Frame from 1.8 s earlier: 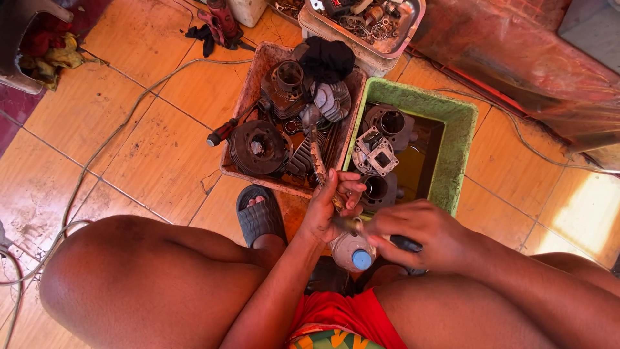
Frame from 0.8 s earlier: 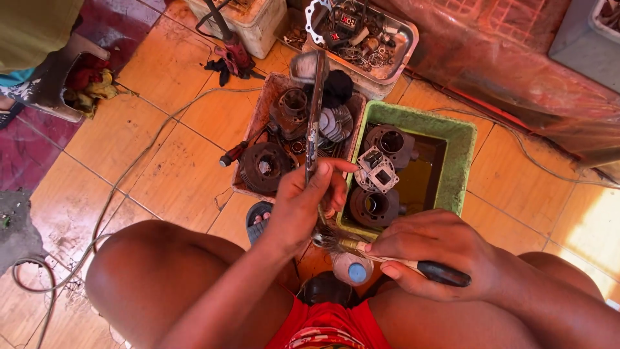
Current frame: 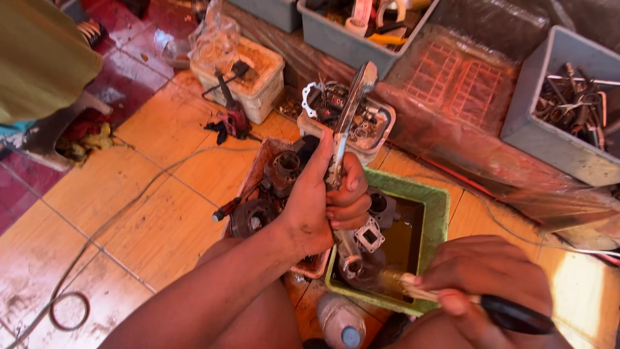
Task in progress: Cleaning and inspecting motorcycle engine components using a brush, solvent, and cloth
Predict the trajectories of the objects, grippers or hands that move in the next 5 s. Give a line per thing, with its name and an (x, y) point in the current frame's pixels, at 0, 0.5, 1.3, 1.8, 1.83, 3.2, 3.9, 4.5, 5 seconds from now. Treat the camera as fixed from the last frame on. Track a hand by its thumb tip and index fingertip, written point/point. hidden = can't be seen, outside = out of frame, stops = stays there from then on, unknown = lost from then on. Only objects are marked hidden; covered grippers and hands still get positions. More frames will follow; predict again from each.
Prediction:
metal kick-start lever: (337, 160) (319, 162) (343, 162) (353, 164) (354, 165) (379, 186) (362, 161) (359, 158) (352, 145)
wooden paintbrush with black tip: (455, 299) (442, 301) (425, 270) (435, 246) (435, 245) (487, 210) (489, 195) (467, 172) (433, 185)
left hand: (327, 139)/(352, 187) (309, 139)/(333, 185) (337, 140)/(343, 187) (361, 161)/(370, 190) (363, 165)/(373, 193) (375, 200)/(369, 225) (354, 172)/(378, 203) (354, 165)/(370, 201) (371, 156)/(352, 186)
right hand: (442, 297)/(416, 290) (438, 306)/(415, 293) (412, 271)/(392, 266) (435, 252)/(408, 236) (436, 251)/(410, 234) (519, 194)/(479, 203) (525, 217)/(490, 182) (478, 175)/(457, 159) (435, 153)/(415, 178)

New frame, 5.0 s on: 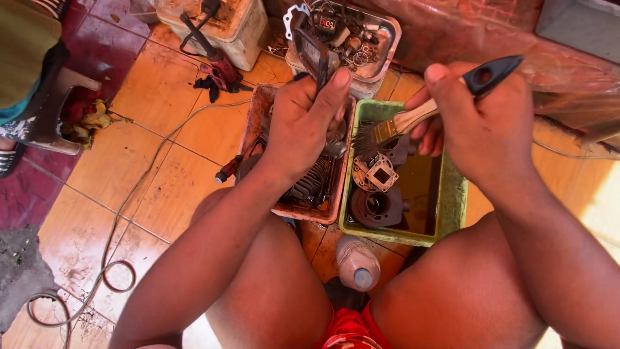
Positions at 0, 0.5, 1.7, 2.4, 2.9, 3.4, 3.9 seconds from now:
metal kick-start lever: (321, 73) (273, 94) (295, 84) (336, 90) (344, 92) (317, 65) (293, 73)
wooden paintbrush with black tip: (431, 107) (380, 115) (381, 127) (497, 70) (440, 95) (440, 100) (367, 130)
left hand: (344, 82)/(331, 125) (229, 61)/(280, 116) (323, 71)/(320, 123) (359, 107)/(359, 146) (367, 111)/(342, 154) (336, 74)/(357, 102) (285, 56)/(313, 124)
right hand: (430, 64)/(410, 103) (386, 88)/(371, 112) (389, 104)/(365, 122) (574, 39)/(495, 56) (476, 63)/(433, 82) (482, 69)/(435, 98) (376, 106)/(354, 123)

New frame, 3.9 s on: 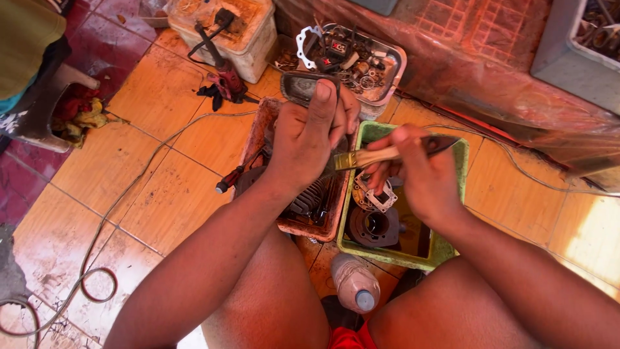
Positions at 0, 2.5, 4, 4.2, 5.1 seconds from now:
metal kick-start lever: (325, 97) (315, 87) (282, 70) (276, 73) (411, 103)
wooden paintbrush with black tip: (383, 154) (326, 206) (326, 206) (326, 206) hidden
black and brown cloth rag: (323, 102) (323, 102) (362, 93) (391, 106) (383, 225)
left hand: (321, 81)/(336, 146) (303, 41)/(308, 100) (312, 66)/(298, 115) (308, 69)/(299, 120) (464, 113)/(416, 178)
right hand: (391, 132)/(367, 146) (437, 310)/(447, 308) (396, 75)/(394, 73) (441, 79)/(421, 72) (375, 217)/(366, 163)

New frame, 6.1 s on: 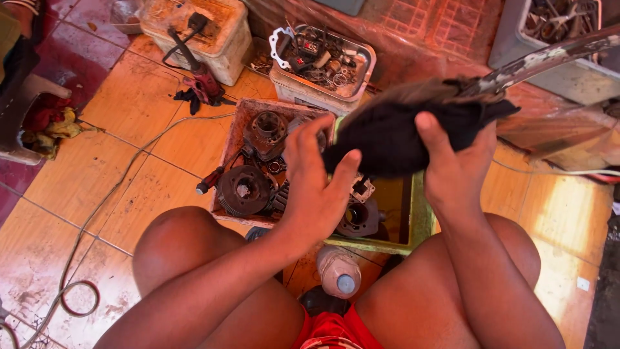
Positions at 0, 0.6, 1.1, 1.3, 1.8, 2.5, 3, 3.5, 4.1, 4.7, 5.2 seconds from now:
metal kick-start lever: (504, 78) (449, 118) (452, 118) (442, 126) (425, 165) (422, 158) (429, 164) (436, 166) (372, 186) (379, 181) (361, 181)
black and brown cloth rag: (407, 131) (393, 160) (409, 170) (397, 163) (367, 166) (344, 146) (341, 152) (330, 152) (298, 151) (257, 124) (298, 165)
left hand: (354, 154)/(335, 124) (408, 191)/(382, 126) (407, 192)/(399, 172) (400, 186)/(393, 164) (371, 206)/(362, 182) (364, 181)/(311, 161) (315, 154)/(307, 157) (300, 185)/(256, 169) (255, 186)/(272, 183) (206, 160)/(200, 136) (283, 164)/(292, 153)
right hand: (422, 115)/(455, 90) (422, 141)/(397, 137) (490, 130)/(465, 158) (445, 151)/(466, 95) (423, 176)/(434, 166) (429, 169)/(442, 160) (433, 174)/(451, 168) (447, 176)/(465, 175) (377, 188)/(383, 214) (389, 189)/(400, 227) (381, 196)/(382, 231)

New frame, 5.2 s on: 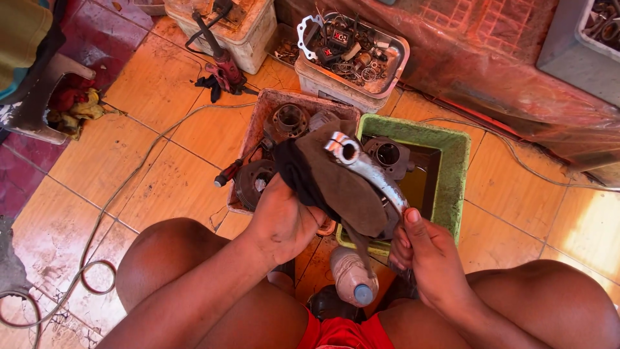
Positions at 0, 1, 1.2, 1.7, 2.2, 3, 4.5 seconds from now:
metal kick-start lever: (390, 192) (395, 203) (387, 207) (431, 177) (462, 161) (385, 144) (423, 180)
black and brown cloth rag: (331, 179) (330, 190) (319, 183) (349, 178) (395, 202) (386, 213) (388, 249)
left hand: (310, 171)/(320, 159) (321, 188)/(328, 172) (318, 167)/(317, 165) (324, 152)/(335, 152) (400, 238)/(386, 169) (362, 221)/(382, 196) (374, 248)/(369, 236)
right hand: (412, 210)/(409, 247) (414, 228)/(419, 247) (399, 227)/(392, 250) (430, 194)/(417, 210) (457, 180)/(425, 187) (398, 237)/(393, 143) (457, 59)/(426, 109)

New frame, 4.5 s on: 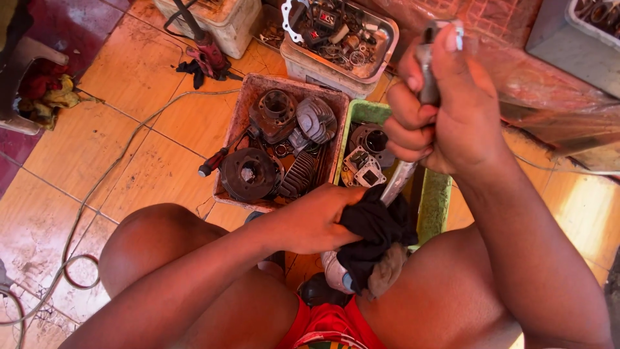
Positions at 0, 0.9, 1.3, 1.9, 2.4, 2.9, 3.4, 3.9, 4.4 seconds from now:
metal kick-start lever: (409, 165) (453, 168) (469, 169) (419, 187) (456, 172) (459, 168) (433, 171) (448, 179) (460, 185)
black and brown cloth rag: (376, 238) (336, 198) (358, 206) (329, 188) (356, 220) (352, 218) (338, 194) (340, 189) (347, 185)
left hand: (361, 236)/(357, 225) (328, 220)/(351, 169) (364, 221)/(372, 169) (324, 160)/(320, 179) (351, 238)/(365, 205) (353, 223)/(363, 187) (344, 204)/(343, 181) (332, 172)/(339, 169) (346, 196)/(362, 173)

